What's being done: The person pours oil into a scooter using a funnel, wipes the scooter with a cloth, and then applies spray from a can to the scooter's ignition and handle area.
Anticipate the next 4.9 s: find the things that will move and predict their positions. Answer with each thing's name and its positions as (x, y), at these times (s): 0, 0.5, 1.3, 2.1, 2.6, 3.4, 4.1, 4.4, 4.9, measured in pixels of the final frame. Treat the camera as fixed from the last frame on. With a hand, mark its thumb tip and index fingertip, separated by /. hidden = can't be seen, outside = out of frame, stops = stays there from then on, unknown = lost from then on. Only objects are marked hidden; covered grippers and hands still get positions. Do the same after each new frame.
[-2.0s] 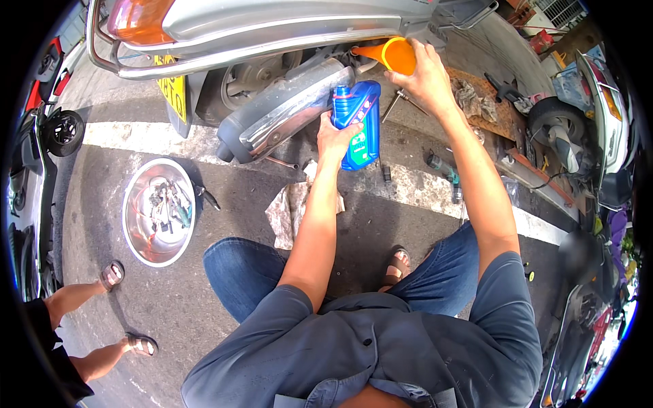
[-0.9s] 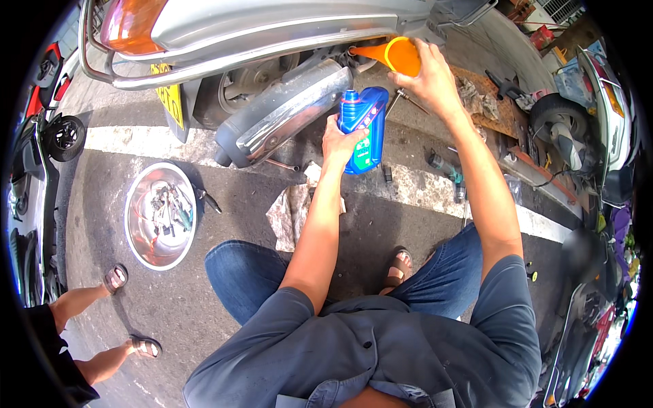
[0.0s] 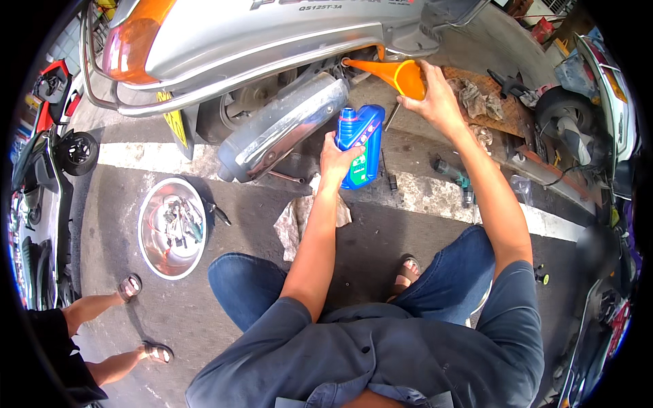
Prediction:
blue oil bottle: (361, 146) (346, 163) (390, 147) (510, 175) (513, 220) (526, 214) stops
orange funnel: (399, 76) (399, 100) (476, 140) (541, 140) (546, 204) (555, 201) stops
black oil dipstick: hidden hidden hidden hidden (297, 218) (311, 192) (340, 153) (357, 131) (338, 143)
left hand: (362, 150)/(339, 132) (343, 167)/(321, 150) (374, 162)/(370, 130) (462, 175)/(460, 142) (289, 217)/(283, 213) (324, 199)/(312, 196) (408, 133)/(406, 125) (338, 149)/(336, 146) (308, 246)/(303, 242)
right hand: (399, 98)/(420, 60) (399, 126)/(417, 94) (492, 168)/(483, 115) (517, 181)/(524, 171) (518, 219)/(525, 231) (424, 185)/(422, 185) (421, 104)/(429, 115) (419, 156)/(422, 157) (345, 136)/(333, 132)

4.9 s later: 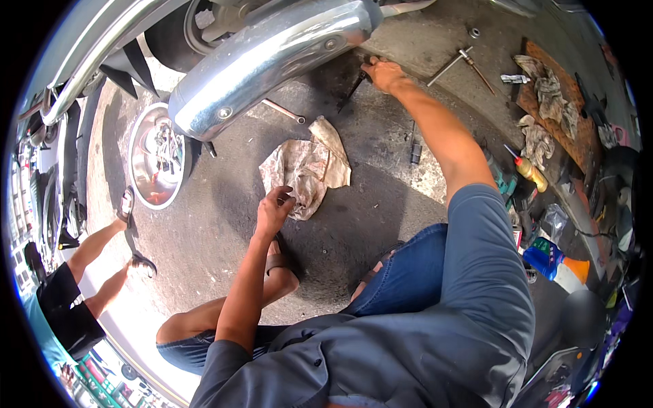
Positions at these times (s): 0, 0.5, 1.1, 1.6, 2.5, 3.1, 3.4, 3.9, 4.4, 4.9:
black oil dipstick: (354, 88) (356, 77) (387, 170) (467, 215) (545, 210) (528, 185) outside outside outside outside
stained white rag: (303, 170) (303, 170) (291, 177) (348, 173) (345, 168) (373, 131) (351, 157) (356, 154) (344, 150) (353, 147)
left hand: (293, 199)/(290, 192) (298, 200)/(282, 185) (313, 175)/(313, 168) (395, 156)/(396, 157) (378, 143)/(369, 146) (392, 100)/(404, 100) (387, 143)/(382, 143) (380, 132)/(382, 128) (370, 123)/(368, 121) (340, 123)/(343, 122)
right hand: (376, 75)/(362, 65) (371, 72)/(356, 59) (398, 167)/(404, 157) (415, 170)/(418, 148) (526, 170)/(538, 161) (524, 140)/(540, 127) (445, 29)/(466, 20) outside outside outside

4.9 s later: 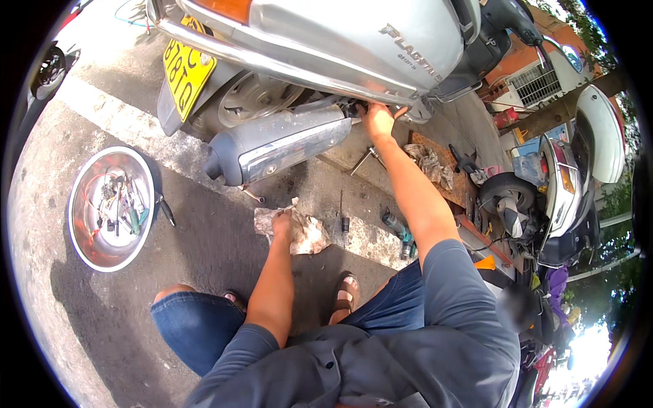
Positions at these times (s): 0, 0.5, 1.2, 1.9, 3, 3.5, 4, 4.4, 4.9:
black oil dipstick: (361, 110) (360, 109) (360, 107) (365, 105) (377, 118) (377, 112) (369, 110) (375, 109) hidden
stained white rag: (296, 231) (302, 231) (299, 231) (304, 234) (309, 235) (302, 232) (298, 232) (307, 235) (293, 236)
left hand: (288, 209)/(287, 210) (293, 213)/(294, 213) (290, 214)/(291, 214) (295, 217)/(296, 220) (296, 219)/(297, 222) (305, 212)/(302, 215) (302, 216)/(299, 220) (299, 216)/(300, 219) (273, 222)/(277, 223)
right hand: (357, 104)/(369, 86) (366, 107)/(371, 98) (364, 101)/(370, 88) (370, 102)/(380, 100) (379, 106)/(378, 111) (399, 100)/(398, 103) (379, 104)/(386, 109) (383, 98)/(382, 110) (363, 115)/(365, 107)

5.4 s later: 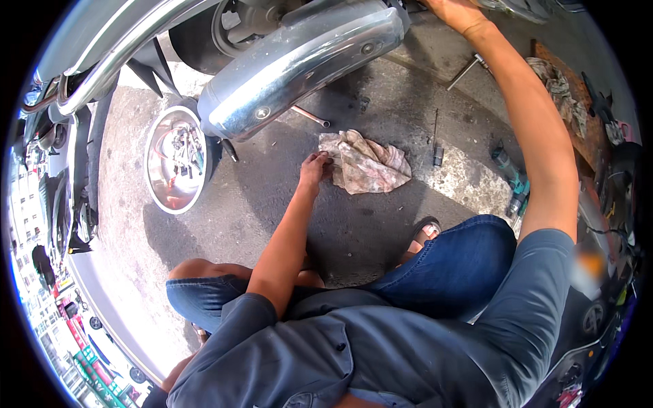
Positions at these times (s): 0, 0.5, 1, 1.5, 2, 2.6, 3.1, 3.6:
metal ring wrench: (310, 116) (310, 116) (325, 103) (393, 59) hidden hidden hidden (370, 30)
left hand: (324, 152)/(326, 153) (312, 140)/(310, 138) (341, 128)/(331, 118) (429, 93)/(435, 76) (511, 18)/(527, 1) (514, 19)/outside (515, 24)/(530, 2) (511, 21)/(529, 1)
right hand: outside outside (410, 48)/(421, 44) (388, 62)/(385, 63) unknown

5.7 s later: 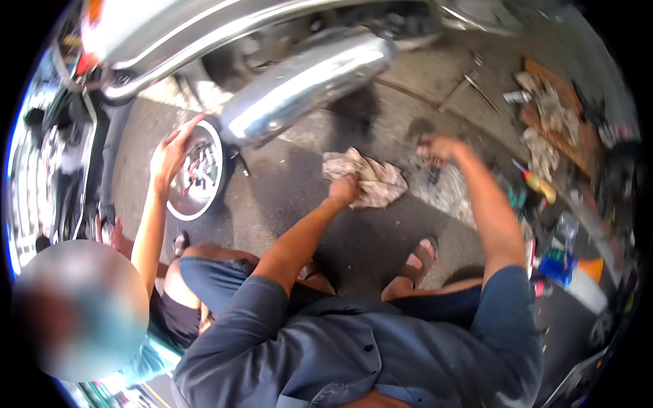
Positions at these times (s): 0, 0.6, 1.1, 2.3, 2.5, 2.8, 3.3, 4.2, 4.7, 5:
stained white rag: (367, 178) (351, 168) (441, 134) (379, 167) (417, 184) (527, 155) (534, 153) (392, 181) (398, 180) (398, 180)
large steel basin of tools: (194, 170) (194, 170) (204, 173) (294, 194) (323, 205) (389, 198) (475, 206) (490, 202) stops
black-handled tool with thin metal tip: (242, 163) (242, 163) (242, 163) (242, 163) (242, 163) (242, 163) (242, 163) (242, 163) (261, 141) (362, 164)
left hand: (362, 189)/(358, 176) (255, 172)/(250, 154) (248, 179)/(238, 170) (241, 215)/(239, 209) (260, 202)/(264, 197) (326, 169)/(331, 164) (415, 182)/(414, 173) (372, 177)/(359, 157) (257, 149)/(247, 142) (356, 177)/(346, 159)
right hand: (416, 150)/(416, 148) (366, 179)/(361, 158) (453, 150)/(450, 131) (398, 175)/(390, 159) (430, 183)/(424, 171) (546, 166)/(548, 148) (512, 154)/(508, 134) (434, 184)/(435, 167) (425, 187)/(433, 176) (425, 182)/(431, 174)

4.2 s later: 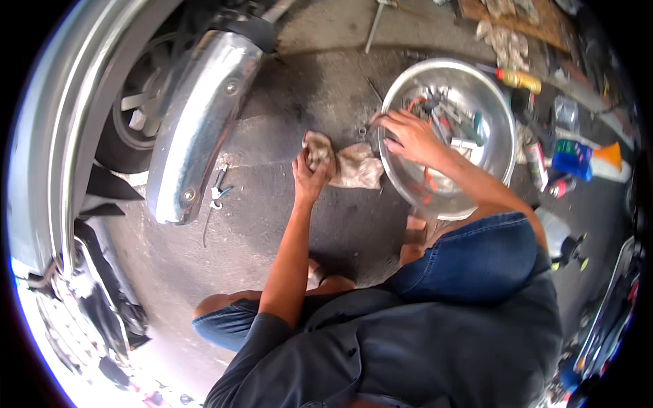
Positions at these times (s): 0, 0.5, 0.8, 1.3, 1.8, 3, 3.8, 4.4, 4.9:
stained white rag: (342, 163) (399, 185) stops
black-handled tool with thin metal tip: (218, 188) (212, 188) (301, 159) (410, 164) (392, 188) stops
left hand: (327, 162)/(305, 148) (217, 192)/(206, 191) (314, 166)/(296, 154) (296, 232)/(293, 221) unknown
right hand: (388, 142)/(379, 124) (382, 148)/(383, 132) (379, 142)/(380, 130) (410, 217)/(407, 197) unknown

